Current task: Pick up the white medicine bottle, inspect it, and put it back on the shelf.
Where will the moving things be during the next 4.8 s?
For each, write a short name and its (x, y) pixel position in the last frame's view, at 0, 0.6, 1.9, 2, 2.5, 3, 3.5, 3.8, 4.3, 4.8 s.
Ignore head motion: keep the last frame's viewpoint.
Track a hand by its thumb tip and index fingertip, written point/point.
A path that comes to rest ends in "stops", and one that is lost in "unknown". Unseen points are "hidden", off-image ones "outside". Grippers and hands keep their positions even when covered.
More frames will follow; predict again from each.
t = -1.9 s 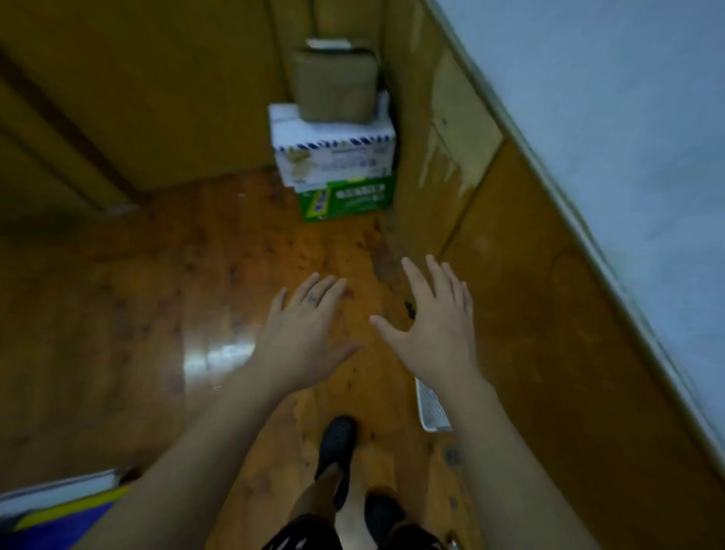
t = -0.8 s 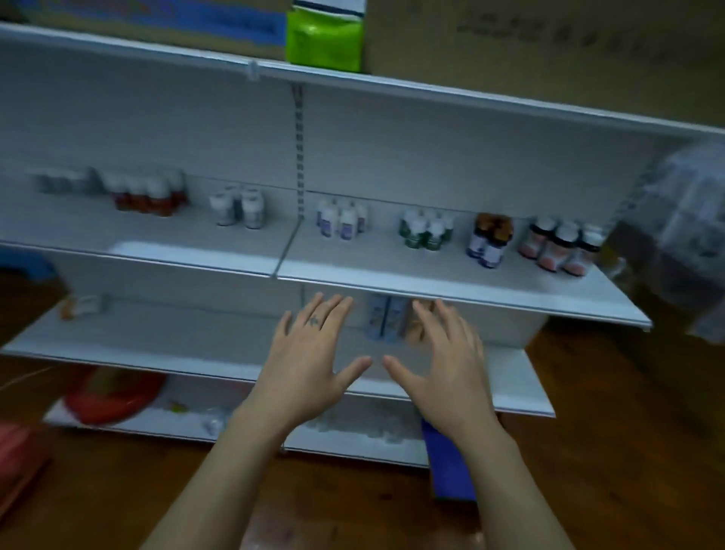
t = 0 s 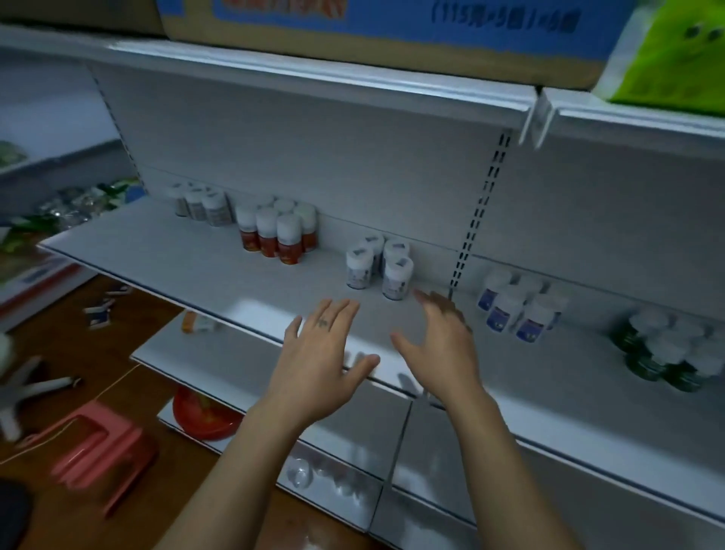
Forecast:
white medicine bottle: (397, 278) (391, 274) (234, 259) (232, 260) (227, 260) (231, 267) (229, 258) (231, 259) (241, 263) (231, 259)
left hand: (378, 347)/(355, 293) (327, 279)/(320, 242) (223, 298)/(233, 206) (222, 298)/(230, 207) (208, 300)/(234, 228) (224, 304)/(244, 225) (221, 292)/(236, 211) (224, 293)/(240, 219) (228, 295)/(239, 228) (225, 294)/(244, 224)
right hand: (394, 330)/(416, 290) (384, 266)/(406, 261) (251, 240)/(259, 235) (252, 242)/(260, 232) (216, 252)/(248, 241) (205, 261)/(249, 257) (221, 254)/(233, 251) (212, 250)/(235, 254) (228, 267)/(249, 257) (207, 249)/(235, 255)

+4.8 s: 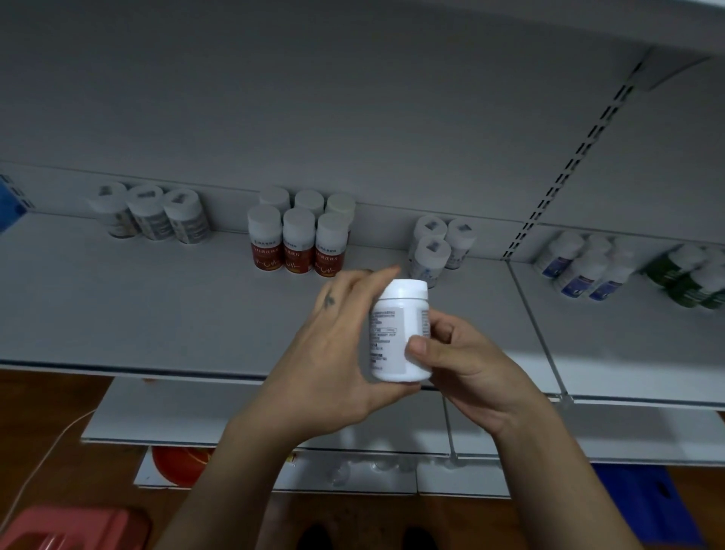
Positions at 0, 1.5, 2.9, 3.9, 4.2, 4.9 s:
white medicine bottle: (400, 330) (407, 320) (564, 331) (506, 309) (476, 269) hidden
left hand: (428, 390)/(405, 270) (400, 362)/(404, 279) (567, 366)/(565, 319) (521, 337)/(490, 297) (477, 305)/(433, 267) (445, 304)/(410, 268)
right hand: (405, 337)/(372, 313) (423, 357)/(422, 301) (595, 361)/(598, 310) (515, 301)/(509, 287) (478, 272)/(480, 242) (438, 258)/(451, 241)

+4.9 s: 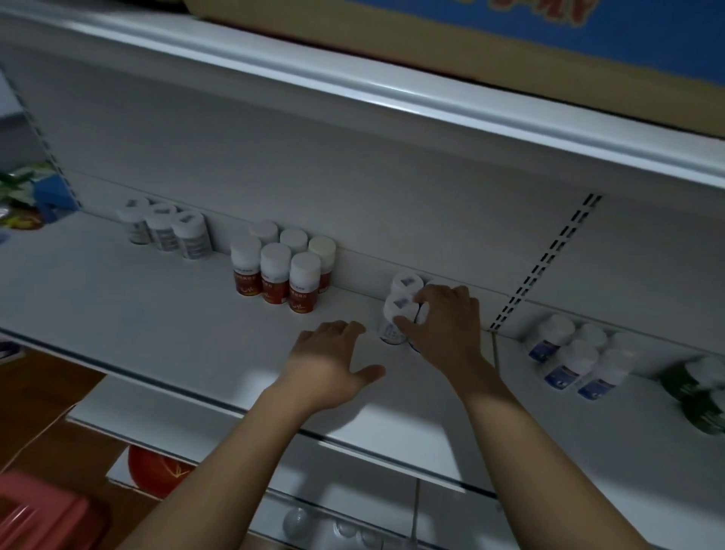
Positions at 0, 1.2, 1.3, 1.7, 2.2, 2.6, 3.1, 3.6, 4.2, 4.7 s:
white medicine bottle: (397, 319) (497, 417) (504, 417) (501, 406) (460, 403) (427, 403) (365, 396) (317, 397) (326, 391) (306, 390)
left hand: (385, 363)/(364, 319) (536, 499)/(518, 347) (554, 506)/(530, 357) (554, 490)/(527, 352) (498, 490)/(484, 362) (467, 503)/(451, 353) (368, 471)/(365, 347) (315, 462)/(321, 354) (312, 455)/(325, 337) (287, 452)/(301, 342)
right hand: (398, 315)/(416, 300) (514, 376)/(500, 375) (524, 378)/(503, 366) (547, 426)/(488, 376) (495, 410)/(439, 380) (445, 421)/(406, 376) (378, 392)/(343, 366) (310, 397)/(289, 382) (314, 390)/(312, 365) (311, 390)/(305, 367)

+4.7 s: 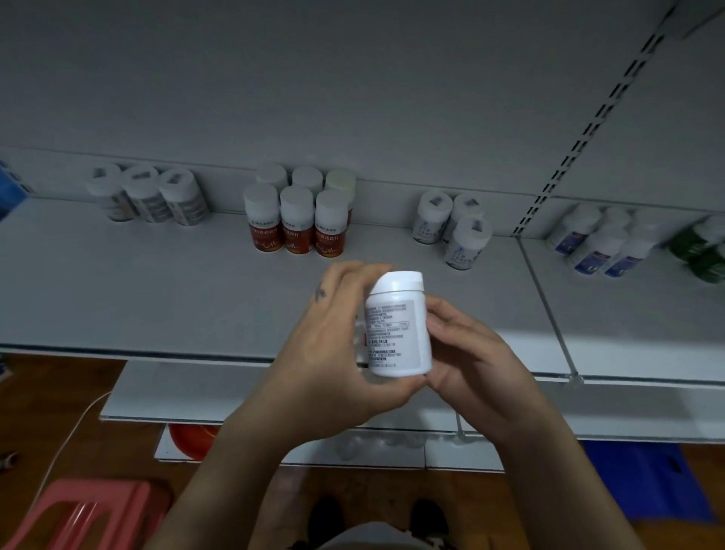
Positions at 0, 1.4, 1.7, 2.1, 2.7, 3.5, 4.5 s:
white medicine bottle: (397, 324) (404, 325) (423, 332) (432, 343) (414, 346) (427, 345) (442, 242)
left hand: (428, 380)/(406, 273) (422, 386)/(405, 275) (464, 418)/(429, 257) (434, 401)/(419, 291) (420, 388)/(404, 321) (446, 401)/(424, 294) (452, 293)/(403, 262)
right hand: (418, 320)/(389, 303) (428, 328)/(392, 306) (426, 357)/(404, 306) (472, 344)/(450, 323) (441, 385)/(440, 321) (456, 323)/(443, 291) (432, 238)/(446, 221)

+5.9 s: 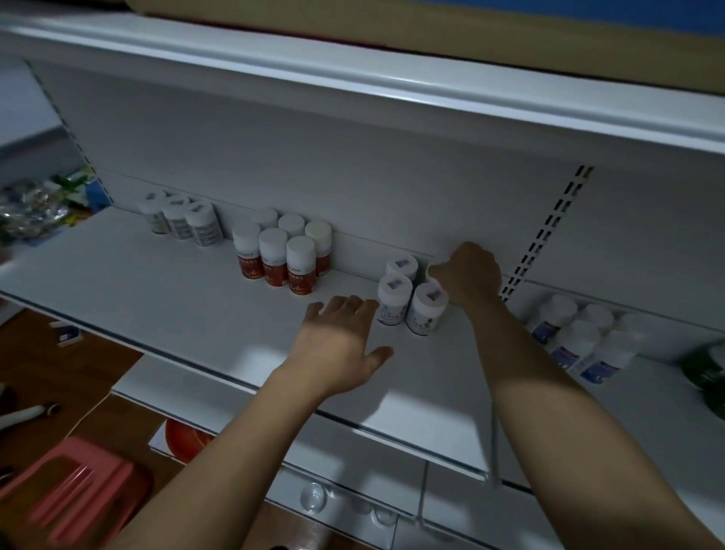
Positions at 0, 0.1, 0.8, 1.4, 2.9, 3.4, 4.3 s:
white medicine bottle: (438, 278) (453, 277) (484, 406) (446, 429) (405, 414) (434, 419) (431, 427)
left hand: (387, 354)/(361, 326) (389, 363)/(366, 328) (499, 473)/(489, 340) (465, 511)/(452, 373) (420, 484)/(423, 354) (460, 491)/(446, 364) (450, 504)/(443, 364)
right hand: (434, 270)/(450, 273) (451, 264)/(468, 266) (506, 372)/(498, 369) (465, 435)/(455, 389) (401, 441)/(401, 386) (460, 425)/(417, 386) (445, 458)/(420, 395)

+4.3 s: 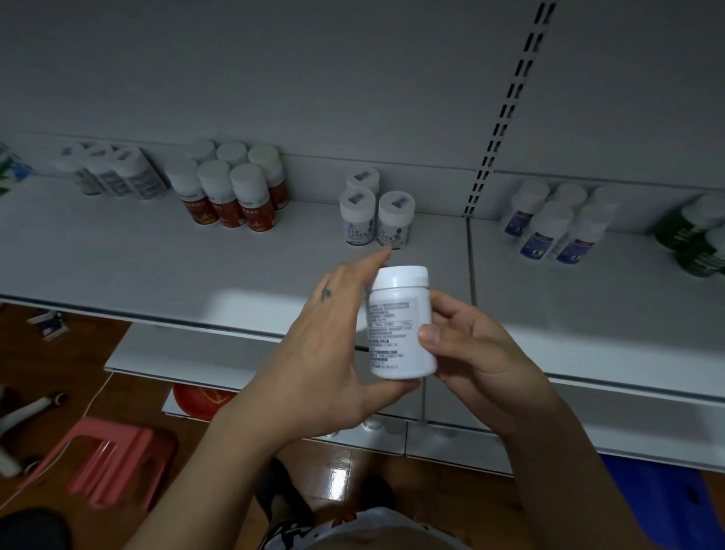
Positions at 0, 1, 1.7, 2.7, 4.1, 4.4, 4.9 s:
white medicine bottle: (401, 322) (395, 319) (404, 314) (397, 301) (428, 183) (409, 187) (395, 187)
left hand: (425, 385)/(400, 251) (427, 385)/(400, 266) (414, 373)/(392, 256) (403, 341)/(383, 247) (373, 252)/(340, 211) (367, 258)/(337, 212) (349, 262)/(329, 221)
right hand: (411, 342)/(387, 295) (401, 307)/(382, 302) (406, 319)/(383, 292) (435, 294)/(417, 267) (421, 175)/(439, 167) (405, 177)/(420, 174) (386, 183)/(400, 185)

